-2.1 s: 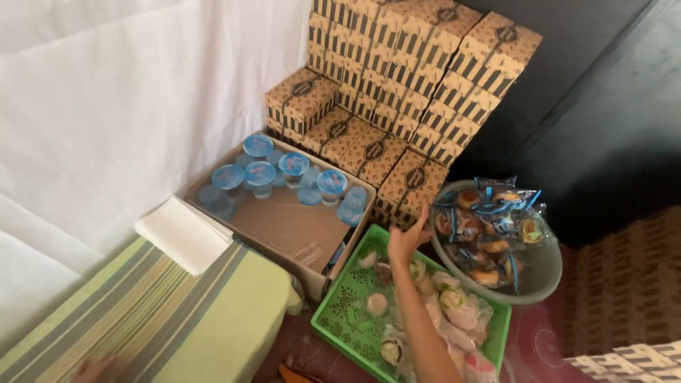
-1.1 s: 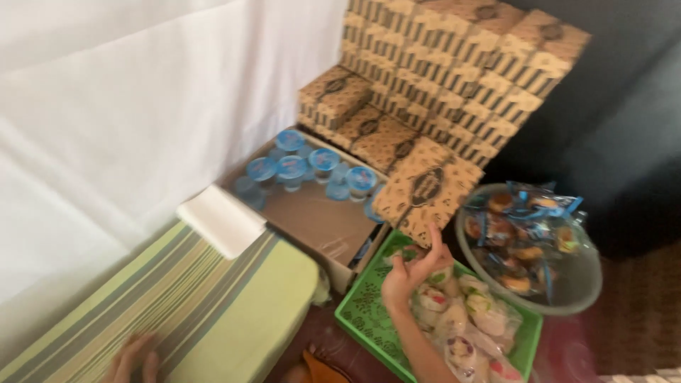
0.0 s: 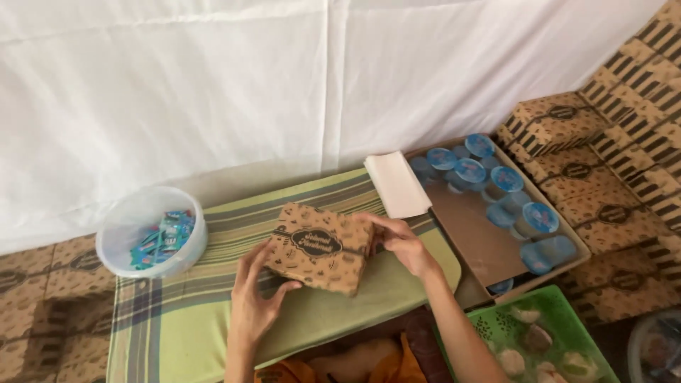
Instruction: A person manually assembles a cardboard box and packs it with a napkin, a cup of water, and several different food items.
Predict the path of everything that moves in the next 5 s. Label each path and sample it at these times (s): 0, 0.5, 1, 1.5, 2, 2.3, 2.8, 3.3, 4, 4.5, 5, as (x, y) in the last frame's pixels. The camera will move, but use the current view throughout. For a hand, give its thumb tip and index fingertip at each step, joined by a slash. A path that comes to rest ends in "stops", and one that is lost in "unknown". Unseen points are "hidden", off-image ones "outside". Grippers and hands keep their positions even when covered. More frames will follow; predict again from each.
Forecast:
patterned brown cardboard snack box: (318, 248) (311, 244) (308, 247) (307, 237) (310, 240) (307, 240) (307, 242) (300, 232) stops
white paper napkin: (397, 184) (397, 184) (397, 184) (397, 184) (397, 184) (397, 184) (397, 184) (397, 184) (396, 187) (374, 219) (306, 207)
left hand: (303, 284)/(273, 244) (295, 286)/(276, 248) (251, 219)/(258, 207) (275, 206)/(237, 178) (313, 210)/(313, 205) (317, 208)/(312, 207) (324, 205)/(323, 194) (232, 225)/(239, 212) (221, 250)/(212, 238) (304, 247)/(298, 240) (312, 233)/(313, 239)
right hand: (390, 253)/(358, 212) (362, 298)/(357, 203) (345, 281)/(357, 195) (344, 284)/(360, 192) (347, 290)/(360, 194) (351, 286)/(352, 198) (352, 290)/(349, 199) (385, 227)/(381, 219) (391, 225)/(387, 209) (396, 219)/(413, 221) (342, 224)/(352, 222)

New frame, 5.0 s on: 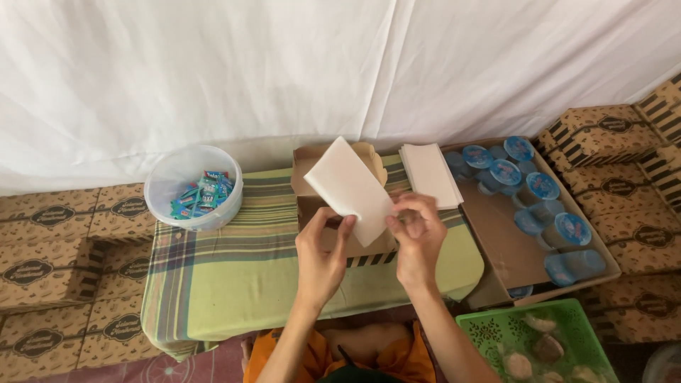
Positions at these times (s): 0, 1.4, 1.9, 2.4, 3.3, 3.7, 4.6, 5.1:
white paper napkin: (349, 190) (349, 211) (346, 214) (348, 226) (334, 220) (331, 221) stops
left hand: (354, 216)/(354, 222) (325, 242)/(334, 240) (341, 247)/(333, 236) (361, 260)/(345, 244) (358, 257)/(348, 239) (298, 217)/(290, 202) stops
right hand: (383, 211)/(393, 211) (377, 187)/(343, 175) (386, 201)/(348, 186) (389, 207)/(350, 206) (348, 193)/(341, 193) (345, 220)/(340, 206) (332, 234)/(329, 214) (326, 244)/(324, 229)

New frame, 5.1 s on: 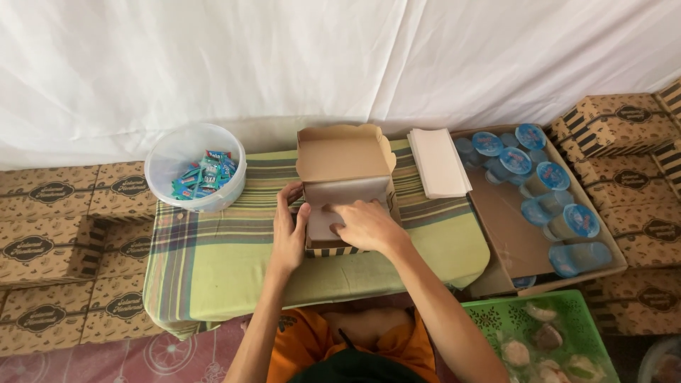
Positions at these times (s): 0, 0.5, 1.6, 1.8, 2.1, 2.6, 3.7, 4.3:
water cup with blue lid: (580, 257) (580, 257) (580, 257) (580, 257) (580, 257) (580, 257) (567, 223) (520, 203)
right hand: (332, 228)/(330, 212) (334, 228)/(331, 215) (321, 203)/(316, 190) (321, 203)/(314, 190) (328, 206)/(317, 193) (482, 180)/(484, 190) (580, 230)/(636, 214) (512, 232)/(507, 204)

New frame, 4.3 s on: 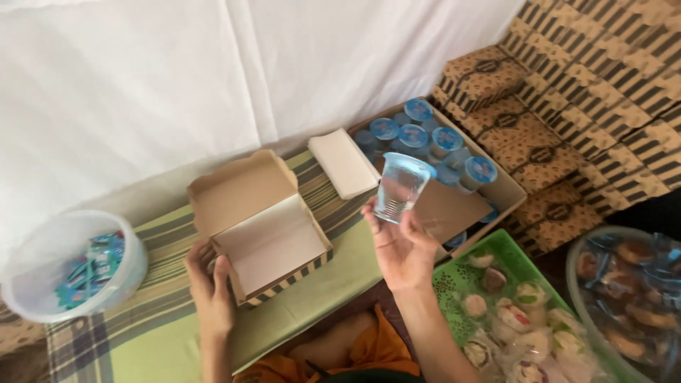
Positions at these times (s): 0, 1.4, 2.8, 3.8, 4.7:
water cup with blue lid: (401, 187) (271, 249) (241, 272) stops
left hand: (222, 261)/(209, 241) (208, 262)/(194, 239) (211, 260)/(212, 246) (215, 261)/(214, 257) (214, 263)/(214, 258)
right hand: (404, 215)/(393, 190) (241, 261)/(256, 217) (250, 259)/(242, 235) (481, 206)/(479, 209) (471, 299)/(470, 299)

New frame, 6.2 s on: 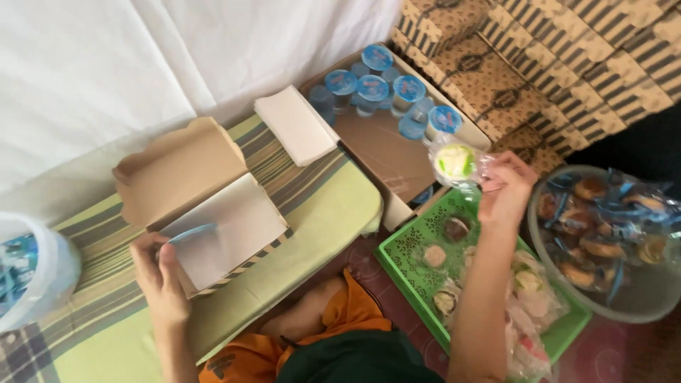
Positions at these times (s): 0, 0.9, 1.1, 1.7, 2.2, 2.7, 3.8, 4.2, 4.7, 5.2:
wrapped white and green cake: (455, 162) (310, 187) (312, 179) (311, 183) (313, 189) (312, 182) (304, 185) (303, 186) (310, 186) (296, 184)
left hand: (167, 250)/(166, 242) (162, 250)/(169, 245) (163, 250)/(169, 244) (146, 234)/(142, 225) (293, 201)/(273, 170) (276, 199)/(278, 185) (284, 198)/(285, 197) (279, 201)/(276, 180) (136, 254)/(115, 241) (159, 251)/(163, 246)
right hand: (493, 172)/(497, 167) (324, 181)/(340, 160) (325, 179)/(337, 160) (323, 182)/(328, 161) (328, 183)/(326, 169) (327, 183)/(331, 165) (329, 183)/(317, 164) (334, 182)/(318, 166) (330, 181)/(320, 166) (317, 179)/(307, 161)

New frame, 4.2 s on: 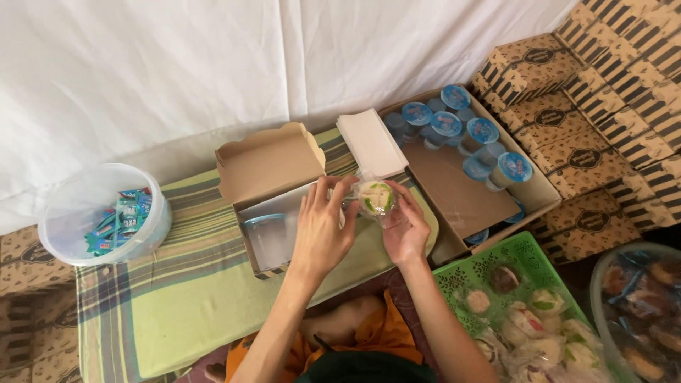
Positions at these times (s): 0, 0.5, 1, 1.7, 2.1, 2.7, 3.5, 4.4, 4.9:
wrapped white and green cake: (375, 197) (376, 199) (367, 194) (295, 239) (297, 237) (299, 247) (303, 250) (305, 243) (309, 243)
left hand: (354, 205)/(357, 186) (229, 223)/(215, 208) (245, 225)/(247, 222) (242, 228)/(245, 224) (267, 247)/(265, 244) (269, 244)/(269, 249) (271, 248)/(272, 254) (280, 253)/(281, 257) (282, 253)/(285, 252)
right hand: (401, 199)/(389, 182) (396, 198)/(390, 183) (388, 193)/(382, 176) (312, 215)/(288, 212) (314, 214)/(299, 214) (321, 220)/(313, 225) (327, 227)/(324, 233) (327, 219)/(326, 226) (336, 218)/(327, 225)

